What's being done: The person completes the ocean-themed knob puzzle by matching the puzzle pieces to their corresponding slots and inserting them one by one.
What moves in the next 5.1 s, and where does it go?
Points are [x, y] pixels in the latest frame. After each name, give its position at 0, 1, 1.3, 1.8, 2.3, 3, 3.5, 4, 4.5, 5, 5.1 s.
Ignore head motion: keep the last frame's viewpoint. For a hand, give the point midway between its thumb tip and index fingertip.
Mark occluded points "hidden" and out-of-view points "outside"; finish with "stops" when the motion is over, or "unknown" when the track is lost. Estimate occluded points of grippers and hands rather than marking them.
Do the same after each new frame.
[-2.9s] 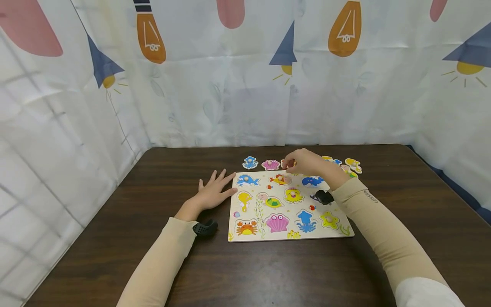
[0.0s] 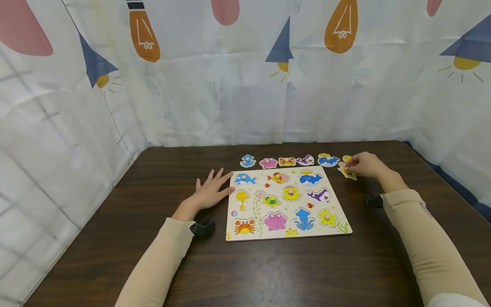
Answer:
green and yellow turtle puzzle piece: [348, 171] [344, 166] [339, 167] [322, 173] [302, 181] [280, 188] [270, 197] stops
right hand: [342, 171] [338, 164] [331, 166] [314, 174] [294, 184] [271, 192] [262, 200] [261, 202] stops

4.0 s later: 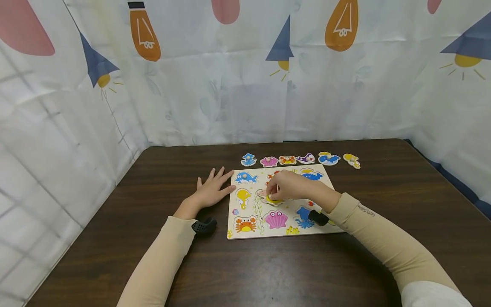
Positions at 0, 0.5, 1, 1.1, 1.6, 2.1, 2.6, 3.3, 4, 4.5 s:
right hand: [262, 201] [260, 200] [259, 201] [259, 201] [263, 195] [281, 175] [313, 155] [349, 156] [349, 161] [349, 161]

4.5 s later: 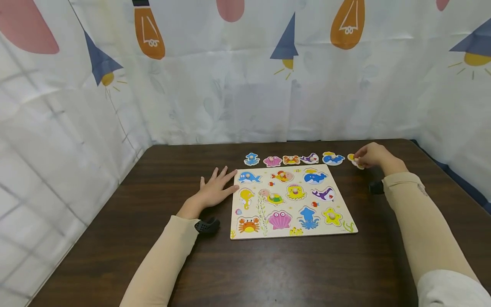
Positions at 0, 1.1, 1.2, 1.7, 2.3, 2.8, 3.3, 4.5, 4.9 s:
yellow seahorse puzzle piece: [356, 161] [354, 160] [353, 159] [337, 156] [303, 161] [276, 172] [259, 186] [246, 199] [246, 199]
right hand: [354, 161] [350, 160] [348, 159] [331, 156] [297, 164] [270, 176] [251, 187] [235, 199] [235, 200]

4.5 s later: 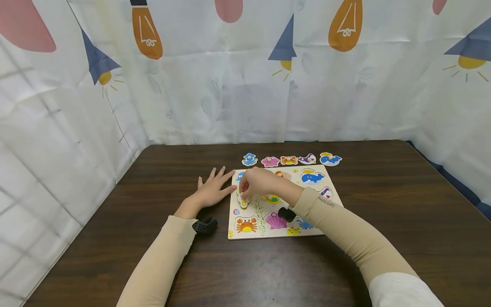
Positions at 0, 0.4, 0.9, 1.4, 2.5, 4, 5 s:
right hand: [233, 199] [233, 200] [233, 201] [238, 194] [290, 153] [325, 158] [328, 154]

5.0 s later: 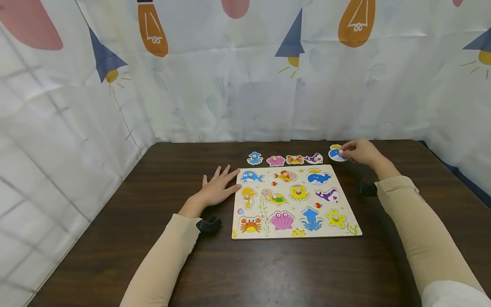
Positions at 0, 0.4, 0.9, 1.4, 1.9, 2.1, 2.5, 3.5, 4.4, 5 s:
blue whale puzzle piece: [338, 153] [336, 157] [324, 167] [317, 177] stops
right hand: [336, 154] [333, 157] [321, 167] [312, 176] stops

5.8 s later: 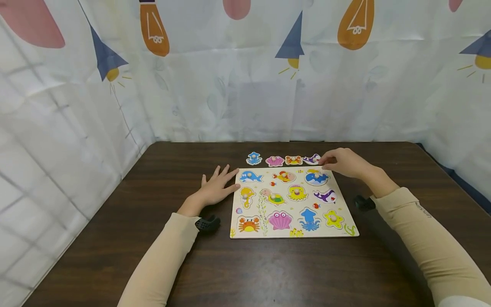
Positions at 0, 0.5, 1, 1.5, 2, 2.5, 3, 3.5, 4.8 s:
purple dolphin puzzle piece: [311, 159] [311, 159] [311, 159] [311, 159] [311, 160] [313, 159] [316, 159] [317, 167] [324, 199]
right hand: [315, 167] [316, 156] [312, 152] [309, 157] [309, 160] [310, 161] [313, 161] [315, 169] [323, 202]

